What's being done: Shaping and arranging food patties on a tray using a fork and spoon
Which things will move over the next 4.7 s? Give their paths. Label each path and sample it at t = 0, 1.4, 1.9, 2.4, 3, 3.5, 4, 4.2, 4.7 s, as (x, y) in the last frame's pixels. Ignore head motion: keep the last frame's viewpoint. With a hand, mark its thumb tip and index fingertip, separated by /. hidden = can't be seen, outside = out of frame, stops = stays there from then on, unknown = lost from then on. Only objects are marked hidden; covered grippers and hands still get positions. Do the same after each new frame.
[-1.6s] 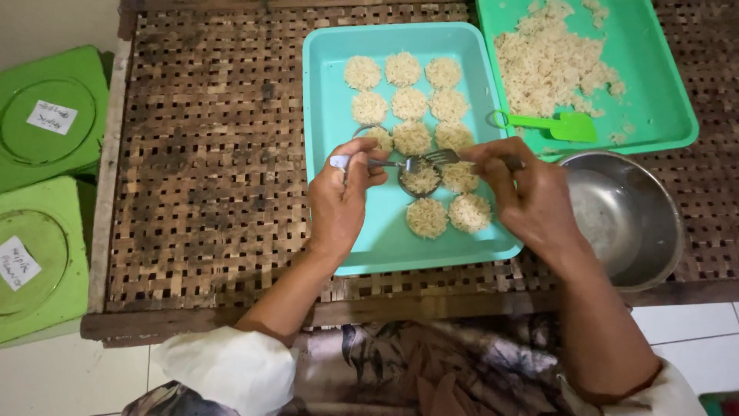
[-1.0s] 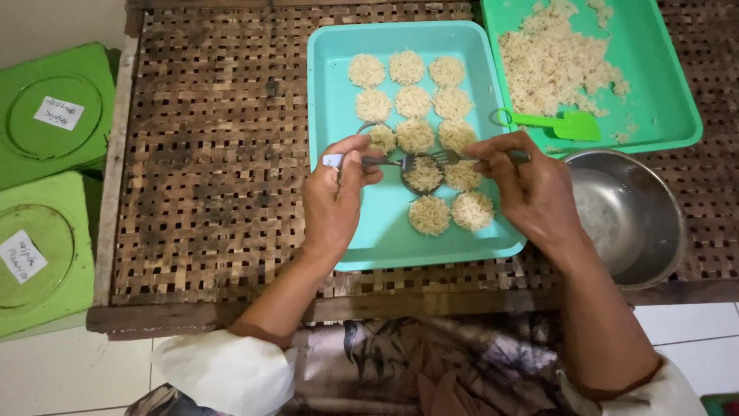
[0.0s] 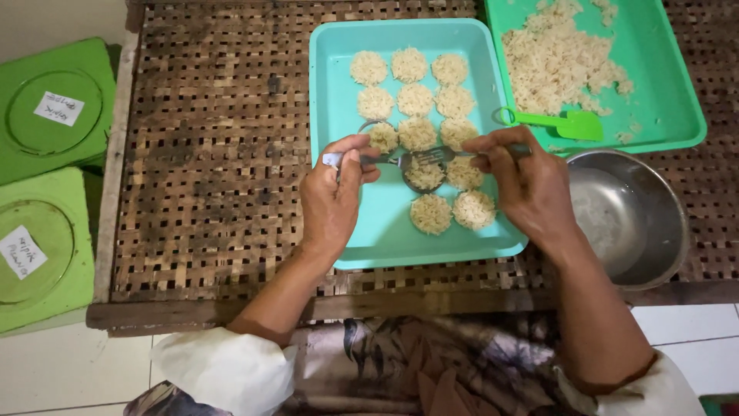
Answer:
larger dark metal fork: (471, 153) (467, 157) (479, 152) (476, 153) (469, 166) (475, 149) (472, 155) (479, 158) (485, 162)
left hand: (349, 153)/(364, 137) (345, 150)/(360, 134) (350, 154)/(365, 139) (355, 153)/(370, 138) (335, 142)/(349, 126) (357, 156)/(372, 141) (362, 155)/(377, 140) (360, 156)/(375, 141) (358, 159)/(369, 141)
right hand: (492, 146)/(475, 146) (486, 151)/(469, 150) (506, 137)/(484, 139) (499, 142)/(480, 144) (486, 155)/(469, 156) (499, 134)/(483, 138) (498, 140)/(478, 145) (499, 145)/(482, 148) (504, 148)/(497, 152)

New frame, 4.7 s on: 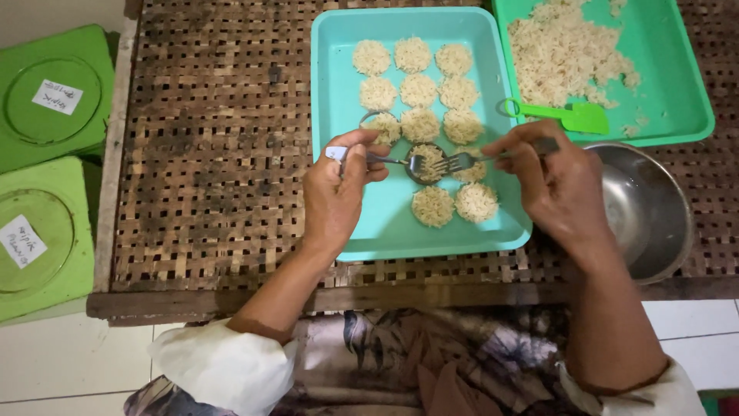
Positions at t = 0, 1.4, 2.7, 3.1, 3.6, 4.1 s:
small silver fork: (373, 158) (348, 140) (368, 152) (373, 158) (384, 162) (319, 135)
larger dark metal fork: (492, 156) (470, 159) (476, 152) (489, 155) (496, 154) (447, 126)
left hand: (362, 151)/(373, 133) (325, 128)/(342, 115) (351, 142)/(369, 132) (363, 151)/(376, 137) (371, 152)/(388, 143) (292, 125)/(306, 110)
right hand: (512, 142)/(504, 146) (491, 150)/(473, 152) (506, 143)/(485, 144) (512, 145)/(502, 148) (522, 139)/(499, 143) (468, 121)/(450, 126)

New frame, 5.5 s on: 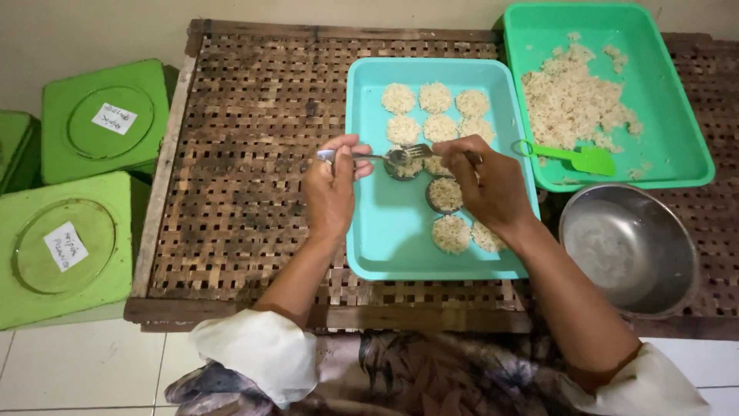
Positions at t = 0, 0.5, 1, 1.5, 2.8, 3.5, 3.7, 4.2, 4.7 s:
larger dark metal fork: (442, 153) (452, 148) (454, 146) (446, 145) (454, 141) (459, 143) (454, 147) (454, 147) (453, 153)
right hand: (451, 151)/(437, 148) (468, 143)/(449, 144) (471, 143)/(452, 145) (464, 145)/(449, 145) (469, 141)/(456, 141) (487, 137)/(471, 139) (477, 139)/(463, 142) (476, 141)/(461, 144) (468, 148)/(452, 156)

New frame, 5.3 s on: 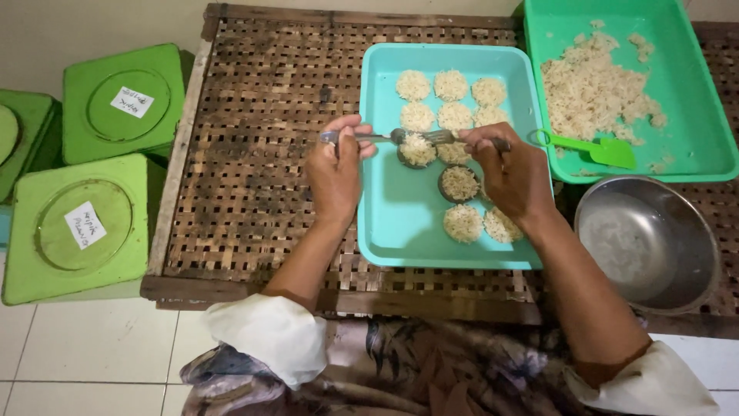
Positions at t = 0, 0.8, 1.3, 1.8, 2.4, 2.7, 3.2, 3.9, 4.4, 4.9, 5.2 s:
larger dark metal fork: (465, 139) (459, 132) (458, 133) (455, 140) (449, 141) (447, 137) (455, 141) (470, 129) (460, 132) (470, 134) (456, 139)
left hand: (347, 128)/(355, 117) (356, 133)/(364, 121) (350, 130)/(359, 118) (355, 134)/(365, 120) (329, 124)/(339, 111) (332, 125)/(340, 111) (332, 126)/(342, 115) (340, 133)/(350, 123) (345, 127)/(355, 115) (346, 129)/(356, 117) (355, 129)/(365, 115)
right hand: (482, 138)/(469, 137) (472, 136)/(457, 137) (474, 134)/(454, 140) (474, 136)/(457, 141) (464, 139)/(448, 138) (462, 136)/(444, 137) (476, 134)/(460, 139) (497, 120)/(482, 122) (487, 122)/(471, 125) (495, 125)/(481, 129) (470, 138)/(456, 137)

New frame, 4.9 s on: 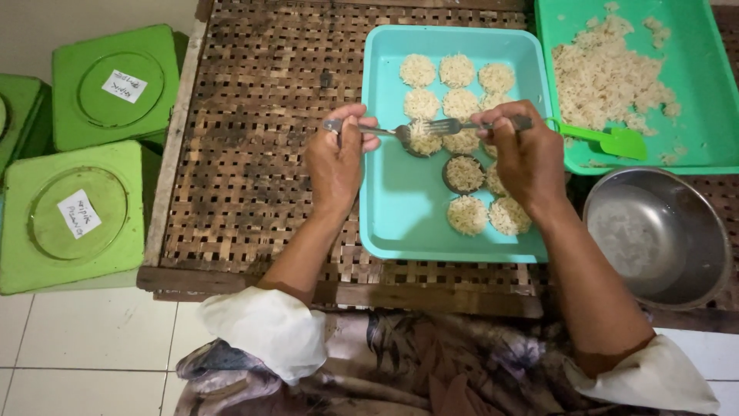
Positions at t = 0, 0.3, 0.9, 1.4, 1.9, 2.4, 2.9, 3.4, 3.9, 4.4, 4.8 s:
small silver fork: (367, 128) (375, 126) (371, 130) (371, 132) (373, 134) (383, 136) (386, 134) (381, 134) (378, 127) (370, 129) (364, 131)
larger dark metal fork: (476, 125) (462, 130) (462, 136) (481, 138) (488, 132) (487, 137) (476, 137) (482, 128) (466, 130) (471, 131) (476, 129)
left hand: (349, 118)/(360, 106) (358, 118)/(368, 104) (351, 118)/(363, 108) (348, 121)/(362, 111) (352, 123)/(364, 114) (364, 125)/(377, 114) (368, 124)/(381, 113) (361, 126)/(373, 115) (359, 119)/(371, 106) (348, 118)/(359, 107) (344, 120)/(354, 110)
right hand: (502, 116)/(487, 120) (476, 129)/(462, 127) (479, 130)/(464, 131) (504, 124)/(487, 129) (516, 117)/(499, 124) (504, 125)/(489, 127) (493, 127)/(477, 132) (502, 124)/(486, 125) (486, 127)/(468, 129) (500, 124)/(481, 127) (501, 120)/(482, 125)

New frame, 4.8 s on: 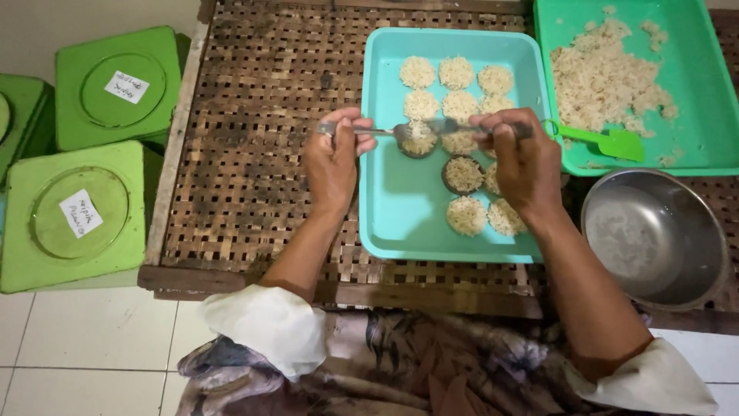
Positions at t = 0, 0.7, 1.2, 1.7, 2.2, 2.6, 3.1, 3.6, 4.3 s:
small silver fork: (364, 131) (369, 126) (355, 121) (355, 122) (355, 124) (358, 127) (360, 124) (364, 128) (348, 117)
larger dark metal fork: (476, 128) (465, 129) (465, 131) (457, 134) (463, 126) (451, 131) (454, 130) (450, 127) (461, 125)
left hand: (344, 119)/(354, 110) (348, 116)/(358, 106) (327, 114)/(339, 103) (328, 114)/(337, 101) (332, 115)/(342, 103) (339, 117)/(348, 105) (339, 115)/(350, 102) (347, 118)/(357, 105) (325, 110)/(335, 97)
right hand: (500, 120)/(482, 124) (485, 126)/(471, 127) (485, 130)/(469, 134) (473, 134)/(459, 139) (485, 119)/(468, 125) (471, 129)/(454, 133) (474, 124)/(455, 133) (468, 124)/(448, 125) (483, 117)/(466, 122)

